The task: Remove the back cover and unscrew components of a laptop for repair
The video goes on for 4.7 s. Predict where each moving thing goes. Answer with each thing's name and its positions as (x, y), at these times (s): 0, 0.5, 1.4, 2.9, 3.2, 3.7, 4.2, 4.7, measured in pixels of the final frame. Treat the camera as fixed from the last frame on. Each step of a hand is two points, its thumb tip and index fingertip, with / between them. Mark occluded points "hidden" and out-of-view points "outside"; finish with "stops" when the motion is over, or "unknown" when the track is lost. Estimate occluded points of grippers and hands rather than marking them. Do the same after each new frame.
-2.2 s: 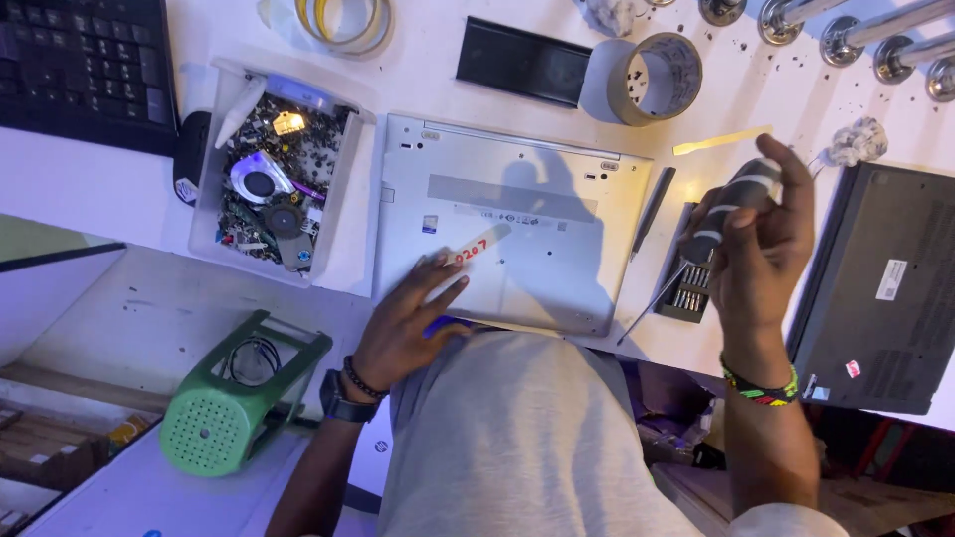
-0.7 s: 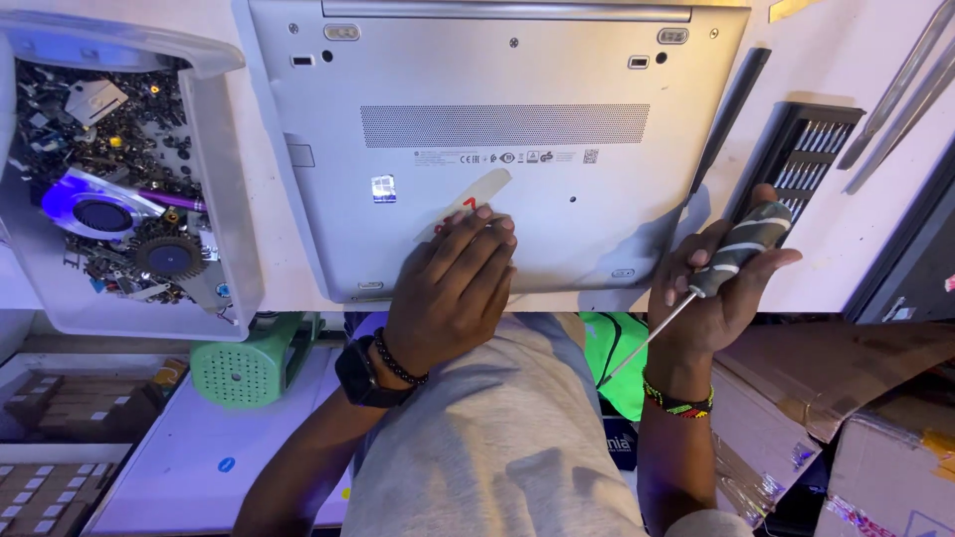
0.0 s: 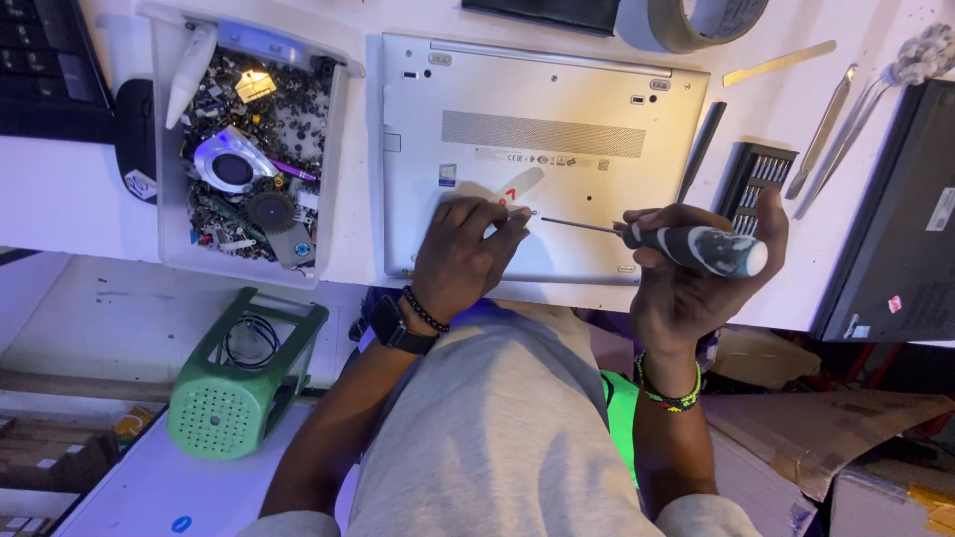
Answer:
screwdriver with black and white striped handle: (664, 242) (654, 241) (613, 255) (591, 257) (599, 255) (577, 249) (582, 265) (755, 320)
left hand: (523, 230)/(530, 213) (514, 227)/(531, 215) (517, 237)/(528, 224) (568, 239)/(615, 185) (580, 285)/(605, 226) (560, 231)/(600, 217) (577, 248)/(589, 254) (620, 269)/(635, 239)
right hand: (651, 250)/(772, 202) (636, 239)/(746, 206) (580, 263)/(614, 209) (615, 311)/(591, 283) (578, 296)/(652, 260) (628, 315)/(600, 293) (580, 306)/(610, 267) (768, 341)/(807, 316)

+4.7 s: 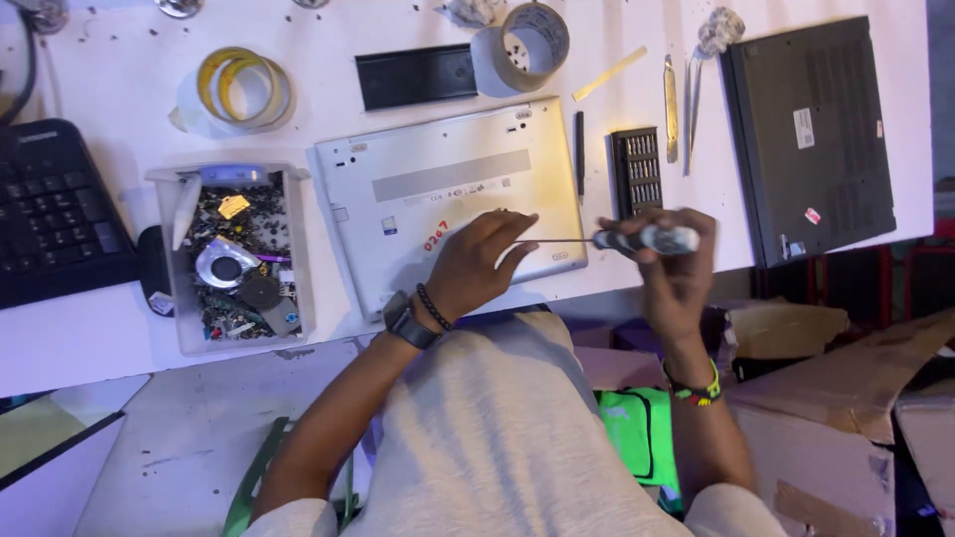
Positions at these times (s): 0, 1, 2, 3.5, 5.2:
screwdriver with black and white striped handle: (624, 239) (652, 332) (639, 330) (629, 321) (628, 301)
left hand: (533, 247)/(535, 221) (571, 273)/(590, 248) (623, 337)/(631, 311) (622, 298)/(651, 301) (615, 278)/(628, 324)
right hand: (636, 249)/(659, 222) (645, 350)/(668, 356) (621, 320)/(659, 342) (626, 343)/(666, 341) (637, 317)/(652, 289)

